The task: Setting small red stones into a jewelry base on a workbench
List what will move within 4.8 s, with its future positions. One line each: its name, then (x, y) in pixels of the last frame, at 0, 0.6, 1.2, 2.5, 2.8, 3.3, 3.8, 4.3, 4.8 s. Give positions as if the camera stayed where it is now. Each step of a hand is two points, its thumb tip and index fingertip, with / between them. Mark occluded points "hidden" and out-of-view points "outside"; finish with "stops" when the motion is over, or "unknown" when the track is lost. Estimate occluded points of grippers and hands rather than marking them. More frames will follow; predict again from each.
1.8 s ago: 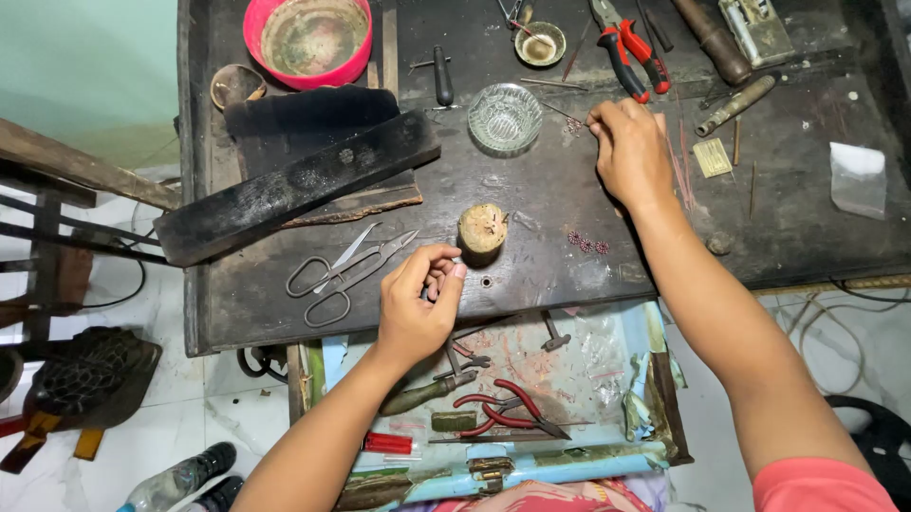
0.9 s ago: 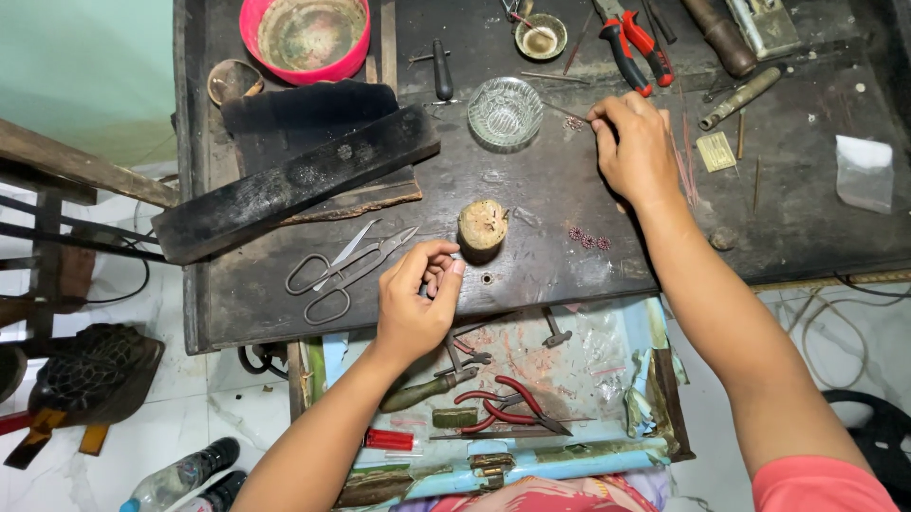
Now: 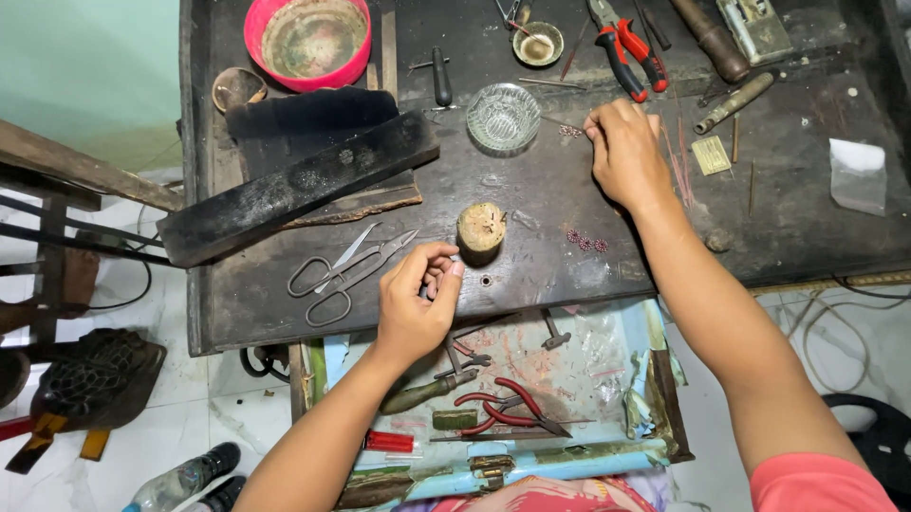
red-handled needle file: (575, 128) (572, 134) (571, 136) (562, 153) (559, 158) (559, 167) (560, 172) (559, 179) (561, 187)
pile of tiny stones: (568, 132) (566, 137) (565, 139) (556, 156) (555, 161) (556, 170) (558, 176) (561, 182) (564, 187)
right hand: (589, 131)/(589, 132) (585, 137)/(585, 137) (585, 139)/(584, 136) (571, 150)/(571, 150) (571, 153)/(571, 152) (570, 158)/(570, 157) (570, 164)/(570, 164) (571, 168)/(569, 167) (570, 175)/(571, 173)

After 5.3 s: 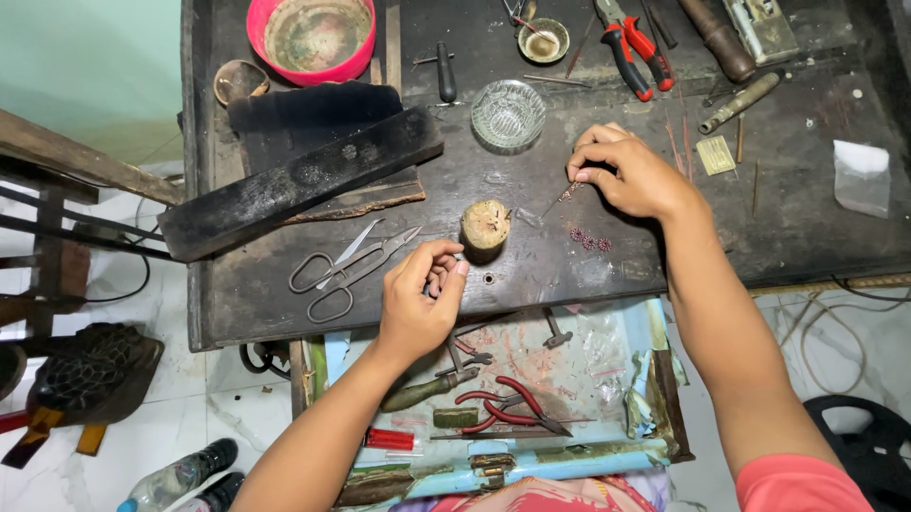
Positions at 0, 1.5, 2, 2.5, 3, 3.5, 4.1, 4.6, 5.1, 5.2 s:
red-handled needle file: (568, 191) (585, 182) (574, 192) (566, 207) (565, 221) (566, 225) (565, 209) (575, 198) (562, 197) (561, 196)
pile of tiny stones: (568, 192) (570, 191) (565, 197) (556, 208) stops
right hand: (573, 178)/(574, 179) (601, 195)/(595, 190) (593, 206)/(587, 197) (583, 215)/(577, 210) (583, 219)/(576, 218) (587, 222)/(583, 223) (586, 209)/(579, 209) (591, 215)/(585, 202) (580, 213)/(574, 199) (579, 213)/(573, 199)

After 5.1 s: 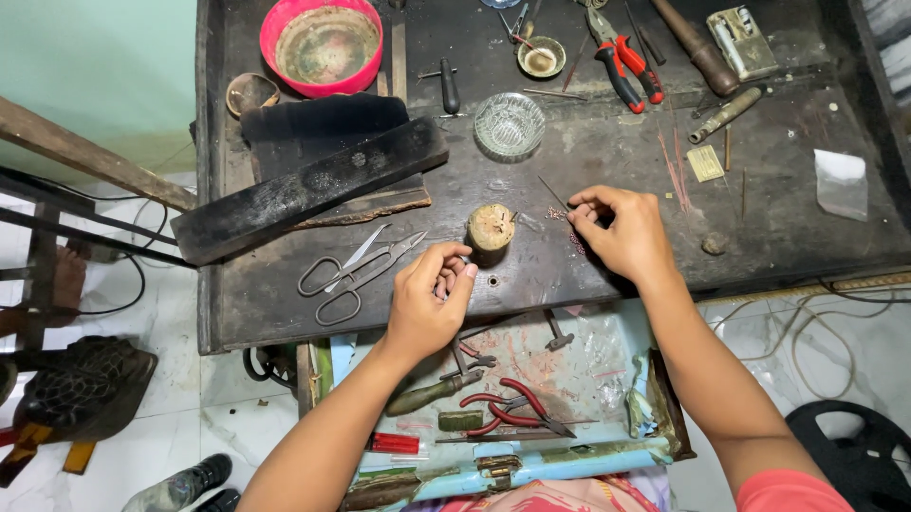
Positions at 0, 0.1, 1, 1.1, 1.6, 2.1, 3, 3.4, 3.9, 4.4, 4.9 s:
red-handled needle file: (562, 203) (561, 202) (525, 289) (502, 310) (498, 283) (504, 378) (515, 298) (479, 262) (534, 370) (516, 345) (502, 330)
left hand: (468, 267)/(468, 254) (468, 267)/(468, 254) (480, 280)/(478, 259) (481, 286)/(503, 295) (529, 360)/(549, 342) (522, 378)/(528, 354) (566, 408)/(530, 378) (538, 347)/(509, 331) (567, 426)/(540, 395) (540, 374)/(510, 344) (525, 342)/(495, 323)
right hand: (580, 218)/(573, 205) (578, 218)/(572, 205) (532, 266)/(528, 250) (511, 294)/(512, 268) (511, 304)/(522, 251) (513, 293)/(522, 260) (612, 220)/(613, 207) (611, 230)/(612, 210) (603, 231)/(601, 212) (598, 232)/(594, 213) (596, 232)/(595, 218)

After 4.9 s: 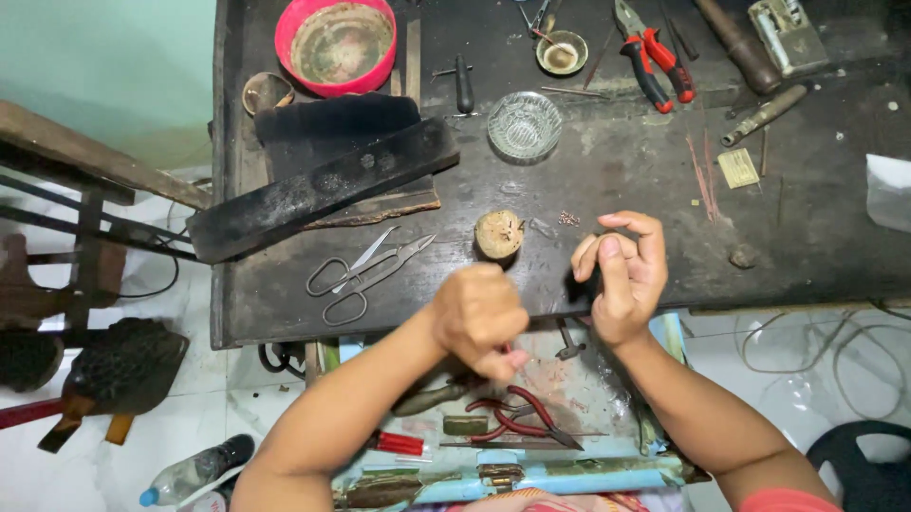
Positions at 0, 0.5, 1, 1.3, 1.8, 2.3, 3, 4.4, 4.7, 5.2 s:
red-handled needle file: (503, 341) (523, 382) (529, 402) (524, 391) (524, 388) (515, 365) (512, 361) hidden (468, 296) (474, 300)
left hand: (525, 356)/(496, 333) (545, 424)/(521, 375) (552, 439)/(528, 390) (545, 421)/(520, 376) (546, 420)/(523, 373) (535, 398)/(511, 354) (531, 398)/(512, 355) (496, 380)/(501, 332) (462, 274)/(502, 290) (461, 272)/(501, 244)
right hand: (608, 242)/(607, 227) (606, 242)/(604, 226) (605, 242)/(597, 224) (605, 242)/(598, 225) (607, 243)/(600, 224) (599, 252)/(582, 233) (571, 365)/(570, 211) (628, 228)/(627, 213) (632, 231)/(621, 216) (626, 231)/(616, 214)

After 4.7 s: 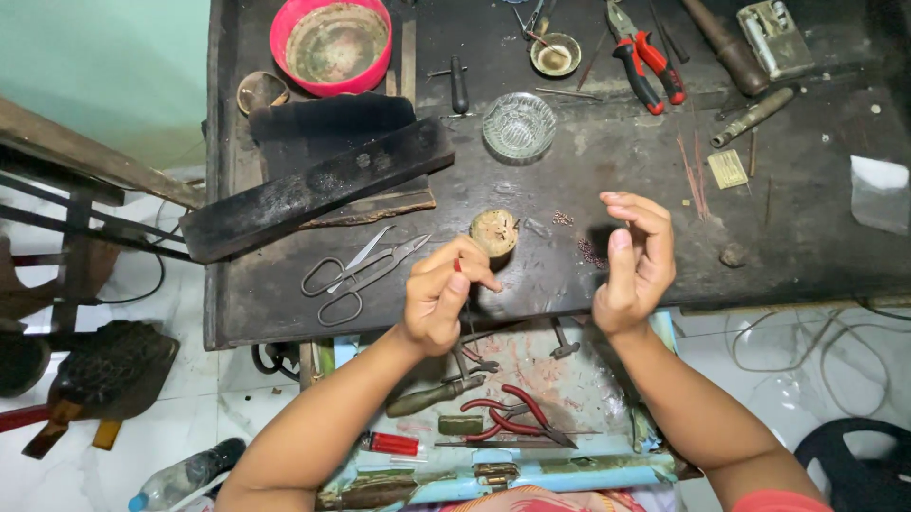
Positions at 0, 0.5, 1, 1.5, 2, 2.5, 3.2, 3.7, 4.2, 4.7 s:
red-handled needle file: (464, 294) (469, 298) (462, 293) (482, 289) (603, 173) (614, 180) (601, 184) stops
metal shears: (363, 274) (363, 274) (363, 274) (363, 274) (363, 274) (363, 274) (363, 274) (363, 274) (401, 254) (457, 325)
left hand: (458, 273)/(498, 289) (457, 271)/(496, 243) (471, 267)/(490, 235) (474, 293)/(503, 253) (454, 258)/(447, 221) (457, 250)/(453, 227) (422, 246)/(439, 227) (421, 219)/(411, 209) (401, 271)/(388, 250) (455, 322)/(455, 299)
right hand: (624, 231)/(614, 216) (619, 231)/(609, 214) (597, 248)/(580, 238) (502, 306)/(499, 288) (607, 195)/(605, 205) (619, 196)/(620, 203) (591, 205)/(587, 201) (583, 214)/(574, 213) (572, 223)/(568, 223) (473, 382)/(476, 297)

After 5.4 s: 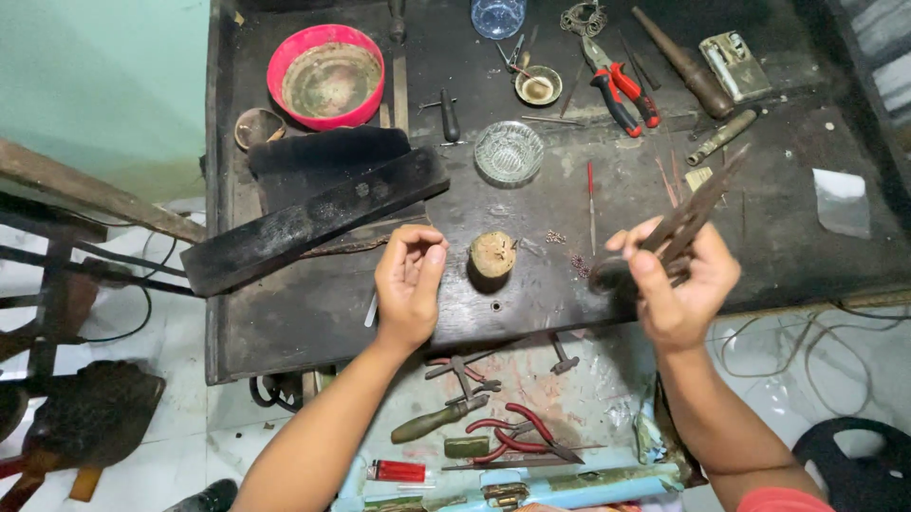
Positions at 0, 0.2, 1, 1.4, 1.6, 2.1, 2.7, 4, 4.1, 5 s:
metal shears: (675, 235) (694, 127) (640, 131) (636, 124) stops
red-stoned jewelry piece: (587, 272) (587, 272) (587, 272) (587, 271) (562, 279) (498, 301) (465, 271) (473, 269) stops
left hand: (437, 249)/(438, 239) (444, 251)/(444, 244) (445, 247)/(446, 245) (444, 247)/(445, 244) (453, 260)/(451, 258) (492, 301)/(492, 294) (463, 277)/(459, 265) (466, 277)/(463, 264) (464, 276)/(461, 265) (472, 280)/(468, 271)
right hand: (638, 253)/(643, 250) (663, 141)/(687, 135) (618, 147)/(634, 129) (569, 262)/(567, 248) (568, 253)/(573, 234) (528, 295)/(534, 275) (567, 243)/(571, 237) (503, 290)/(495, 285) (503, 310)/(496, 315) (551, 325)/(556, 318)

